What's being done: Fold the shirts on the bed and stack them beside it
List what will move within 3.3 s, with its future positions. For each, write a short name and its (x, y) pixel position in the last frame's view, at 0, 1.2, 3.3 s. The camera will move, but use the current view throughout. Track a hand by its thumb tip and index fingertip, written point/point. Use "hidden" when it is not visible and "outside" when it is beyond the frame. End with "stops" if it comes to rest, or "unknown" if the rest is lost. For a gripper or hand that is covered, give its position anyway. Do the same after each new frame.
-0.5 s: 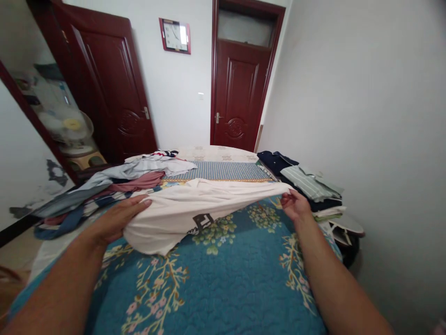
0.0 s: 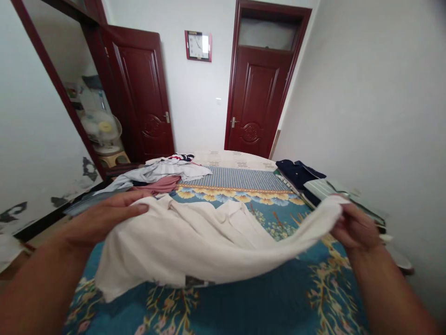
white T-shirt with dark print: (206, 244) (227, 198) hidden
left hand: (154, 209)/(159, 205) (170, 209)/(170, 209) unknown
right hand: (318, 200)/(319, 197) (306, 220)/(307, 218) (265, 220)/(264, 222)

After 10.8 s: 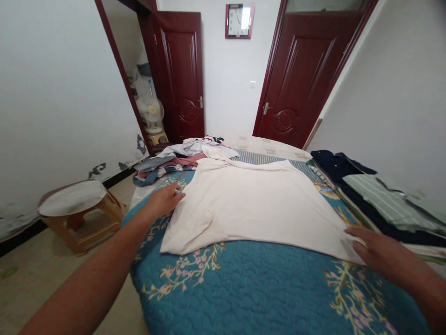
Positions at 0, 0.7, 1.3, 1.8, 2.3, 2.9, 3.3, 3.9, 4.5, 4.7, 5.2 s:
left hand: (184, 194)/(182, 192) (190, 188)/(186, 183) (177, 186)/(176, 186) (207, 183)/(210, 176) (225, 195)/(227, 186) (225, 197)/(227, 187) (221, 191)/(218, 182) (224, 192)/(219, 183) (211, 199)/(211, 188) (203, 207)/(203, 194) (190, 224)/(192, 209)
right hand: (353, 243)/(343, 235) (300, 211)/(300, 203) (321, 208)/(326, 203) (319, 205)/(322, 196) (311, 201)/(320, 199) (298, 186)/(304, 183) (306, 182)/(312, 181) (282, 201)/(281, 193) (327, 225)/(326, 215) (338, 235)/(335, 222) (357, 244)/(352, 232)

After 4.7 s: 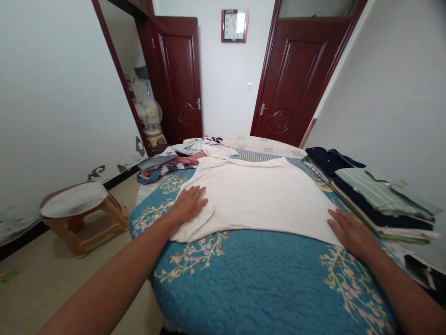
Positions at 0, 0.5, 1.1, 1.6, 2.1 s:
left hand: (206, 201)/(205, 189) (195, 216)/(196, 203) (201, 227)/(201, 224) (197, 223)/(199, 217) (200, 218)/(204, 214)
right hand: (332, 224)/(329, 213) (349, 231)/(344, 220) (346, 242)/(341, 238) (350, 240)/(344, 235) (351, 240)/(345, 235)

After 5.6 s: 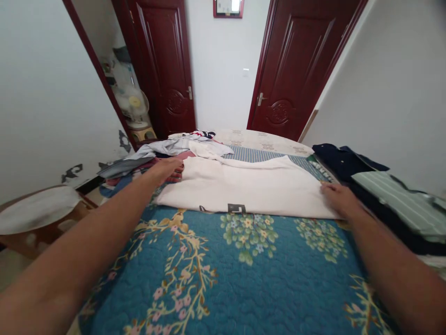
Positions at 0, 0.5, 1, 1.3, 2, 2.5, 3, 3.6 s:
white T-shirt with dark print: (244, 186) (245, 187) (243, 201) (242, 205) (241, 200) (241, 202) (239, 200) (242, 197)
left hand: (187, 161)/(187, 164) (175, 188)/(175, 184) (160, 204)/(161, 198) (157, 214)/(156, 210) unknown
right hand: (323, 186)/(323, 188) (333, 201)/(330, 194) (353, 219)/(347, 217) (352, 224)/(350, 221) (314, 206)/(311, 199) (302, 204)/(299, 204) (282, 211)/(277, 206) (260, 224)/(256, 208)

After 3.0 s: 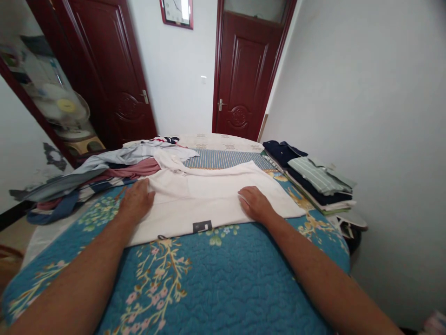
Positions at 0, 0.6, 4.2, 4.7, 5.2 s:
left hand: (153, 192)/(149, 181) (212, 220)/(212, 202) unknown
right hand: (242, 199)/(239, 196) (226, 214)/(222, 201) (306, 210)/(302, 205) (282, 192)/(280, 187) (282, 188)/(283, 188)

